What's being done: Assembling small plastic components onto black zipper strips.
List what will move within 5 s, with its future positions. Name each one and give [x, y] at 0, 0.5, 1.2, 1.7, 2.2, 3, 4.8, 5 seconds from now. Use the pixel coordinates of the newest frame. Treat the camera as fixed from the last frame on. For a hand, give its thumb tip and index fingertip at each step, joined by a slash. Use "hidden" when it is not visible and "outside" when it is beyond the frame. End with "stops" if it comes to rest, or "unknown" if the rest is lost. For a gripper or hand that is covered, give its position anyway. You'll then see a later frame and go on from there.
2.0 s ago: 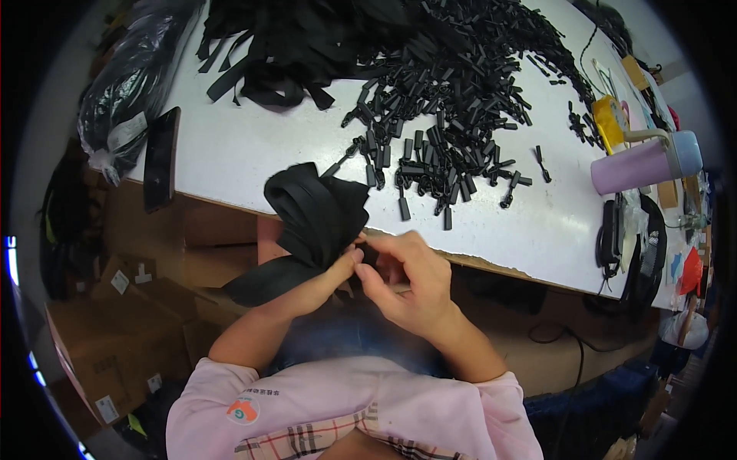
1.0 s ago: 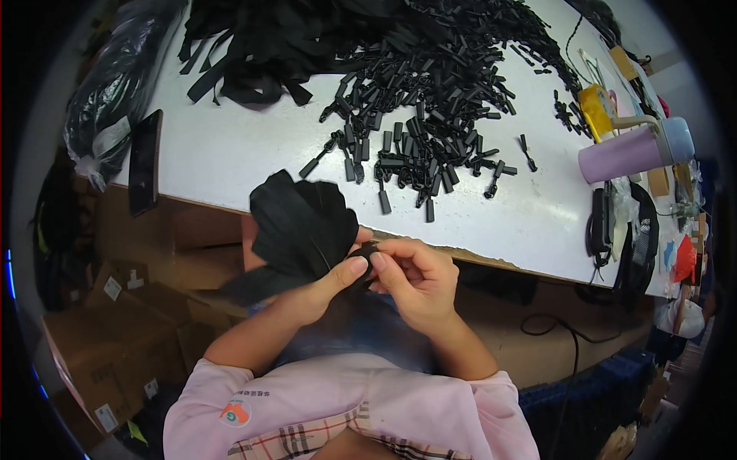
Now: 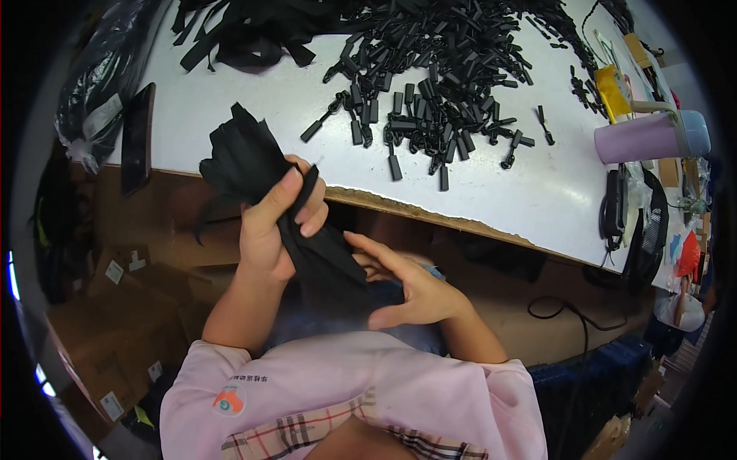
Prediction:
bundle of black zipper strips: [282, 207] [266, 198] [266, 200] [302, 199] [314, 203] [304, 236] [314, 210] [295, 218]
black zipper slider with pull tab: hidden hidden hidden hidden hidden hidden [417, 232] [376, 198]
left hand: [295, 177]/[305, 168] [256, 157]/[262, 156] [265, 156]/[274, 154] [358, 210]/[364, 203] [372, 239]/[376, 212] [387, 249]/[388, 236] [373, 240]/[373, 226] [366, 231]/[373, 213]
right hand: [369, 312]/[352, 240] [381, 273]/[371, 244] [405, 293]/[398, 241] [384, 281]/[374, 275] [403, 229]/[416, 188] [394, 241]/[392, 244] [392, 233]/[391, 222] [384, 244]/[396, 225]

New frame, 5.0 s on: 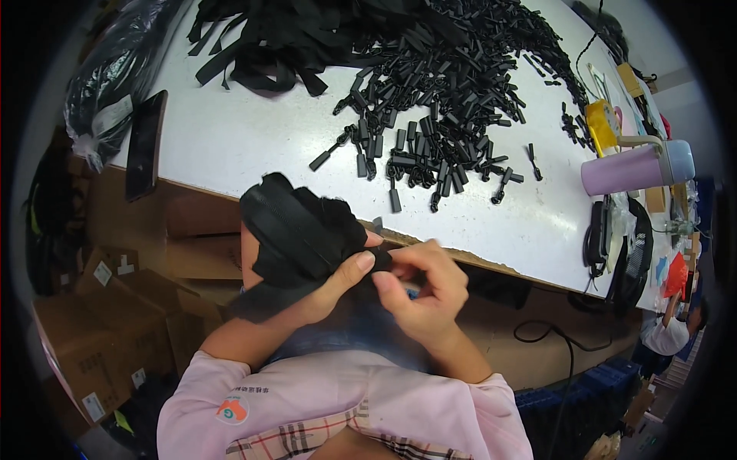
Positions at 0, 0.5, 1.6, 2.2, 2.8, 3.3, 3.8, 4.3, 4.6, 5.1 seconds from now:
bundle of black zipper strips: [302, 242] [314, 235] [284, 237] [301, 223] [307, 253] [323, 236] [335, 240] [304, 252] [317, 232] [314, 238]
black zipper slider with pull tab: [435, 199] [435, 199] [435, 199] [435, 199] [435, 199] [409, 219] [398, 224] [385, 230] stops
left hand: [367, 258]/[374, 241] [373, 266]/[374, 246] [347, 236]/[344, 235] [351, 269]/[364, 232] [368, 265]/[364, 255] [374, 258]/[372, 242] [379, 259]/[380, 242] [371, 259]/[373, 242] [374, 270]/[374, 247] [366, 261]/[368, 243]
right hand: [382, 270]/[395, 253] [391, 270]/[391, 269] [344, 294]/[353, 287] [382, 269]/[390, 252] [392, 260]/[386, 250] [412, 247]/[419, 235] [398, 260]/[391, 249] [381, 260]/[385, 251] [395, 269]/[396, 263] [383, 269]/[378, 264]

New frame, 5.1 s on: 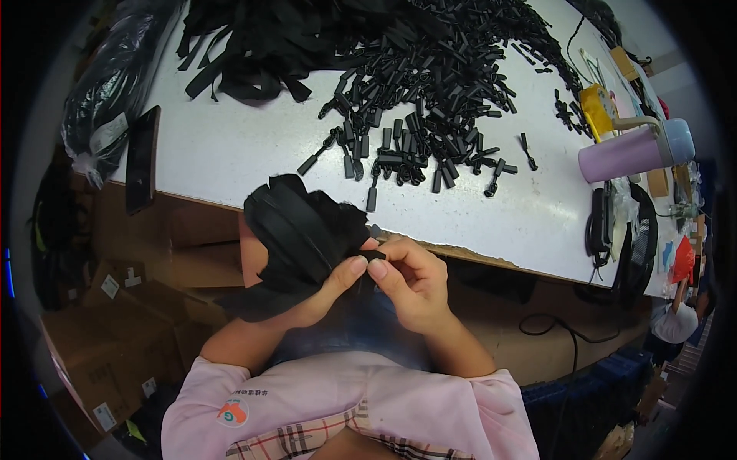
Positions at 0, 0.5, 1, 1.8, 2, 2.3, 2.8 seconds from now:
bundle of black zipper strips: [304, 242] [297, 244] [294, 222] [324, 228] [308, 228] [294, 224] [359, 220]
left hand: [357, 262]/[358, 243] [356, 254]/[353, 246] [338, 236]/[337, 230] [356, 268]/[356, 257] [343, 255]/[345, 262] [332, 239]/[341, 239] [373, 250]/[369, 252]
right hand: [374, 269]/[370, 264] [366, 270]/[370, 262] [343, 267]/[350, 249] [377, 252]/[383, 243] [380, 260]/[379, 234] unknown

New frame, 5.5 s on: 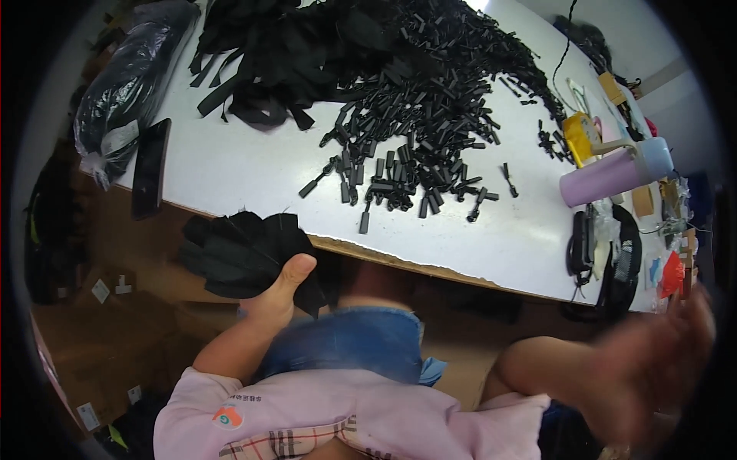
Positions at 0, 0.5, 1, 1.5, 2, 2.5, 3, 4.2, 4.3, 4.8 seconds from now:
bundle of black zipper strips: [253, 255] [288, 256] [308, 272] [302, 241] [311, 245] [315, 253] [321, 250] [312, 242] [307, 242] [306, 242]
black zipper slider with pull tab: hidden [429, 224] [429, 224] [399, 239] [368, 255] [373, 263] hidden hidden hidden hidden
left hand: [305, 259]/[292, 237] [337, 264]/[328, 252] [356, 297]/[358, 285] [344, 267]/[341, 242] [354, 266]/[348, 247] [359, 272]/[355, 256] [363, 272]/[361, 256] [357, 271]/[362, 248] [356, 272]/[358, 248] [355, 268]/[354, 242]

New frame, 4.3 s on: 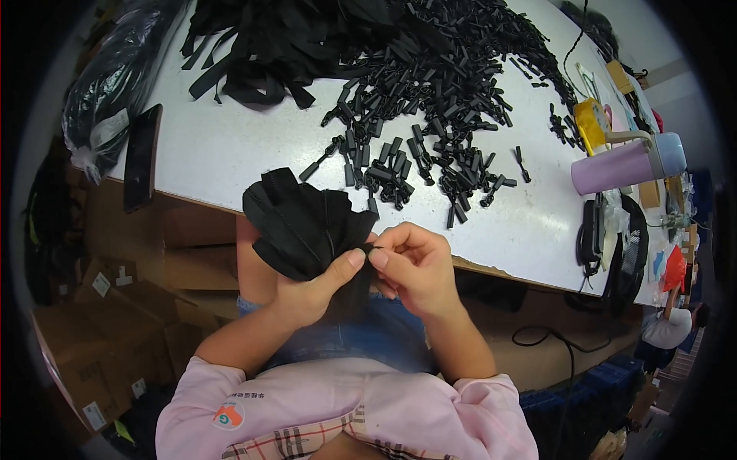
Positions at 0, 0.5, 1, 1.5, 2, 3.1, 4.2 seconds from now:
bundle of black zipper strips: [309, 230] [308, 230] [308, 242] [293, 251] [313, 252] [290, 261] [298, 263]
left hand: [363, 262]/[365, 236] [362, 258]/[360, 229] [363, 265]/[365, 241] [354, 256]/[361, 250] [369, 277]/[376, 260] [357, 271]/[362, 259] [357, 264]/[354, 256]
right hand: [377, 254]/[380, 252] [376, 254]/[371, 251] [378, 261]/[370, 258] [373, 264]/[376, 252] [372, 271]/[376, 255] [368, 278]/[371, 264] [377, 258]/[376, 250]

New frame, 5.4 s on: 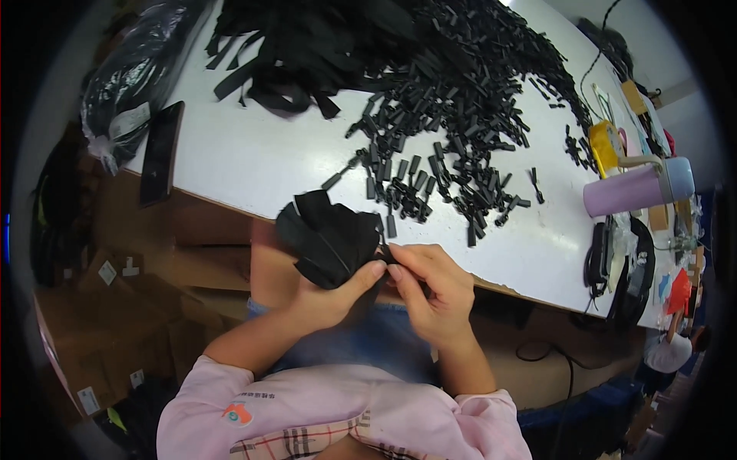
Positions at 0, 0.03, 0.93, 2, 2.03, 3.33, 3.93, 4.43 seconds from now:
bundle of black zipper strips: [332, 242] [332, 242] [350, 252] [322, 239] [322, 238] [331, 239] [331, 243] [329, 248]
black zipper slider with pull tab: [386, 253] [386, 252] hidden [391, 240] [392, 241] [395, 246] [399, 240] [394, 245]
left hand: [377, 264]/[377, 249] [378, 264]/[377, 249] [383, 279]/[386, 258] [378, 265]/[381, 239] [378, 265]/[381, 239] [384, 273]/[381, 250] stops
right hand: [395, 267]/[393, 249] [395, 268]/[394, 249] [399, 271]/[395, 261] [393, 268]/[394, 261] [393, 268]/[394, 261] [392, 266]/[394, 267] [388, 267]/[395, 264] [393, 271]/[387, 273]

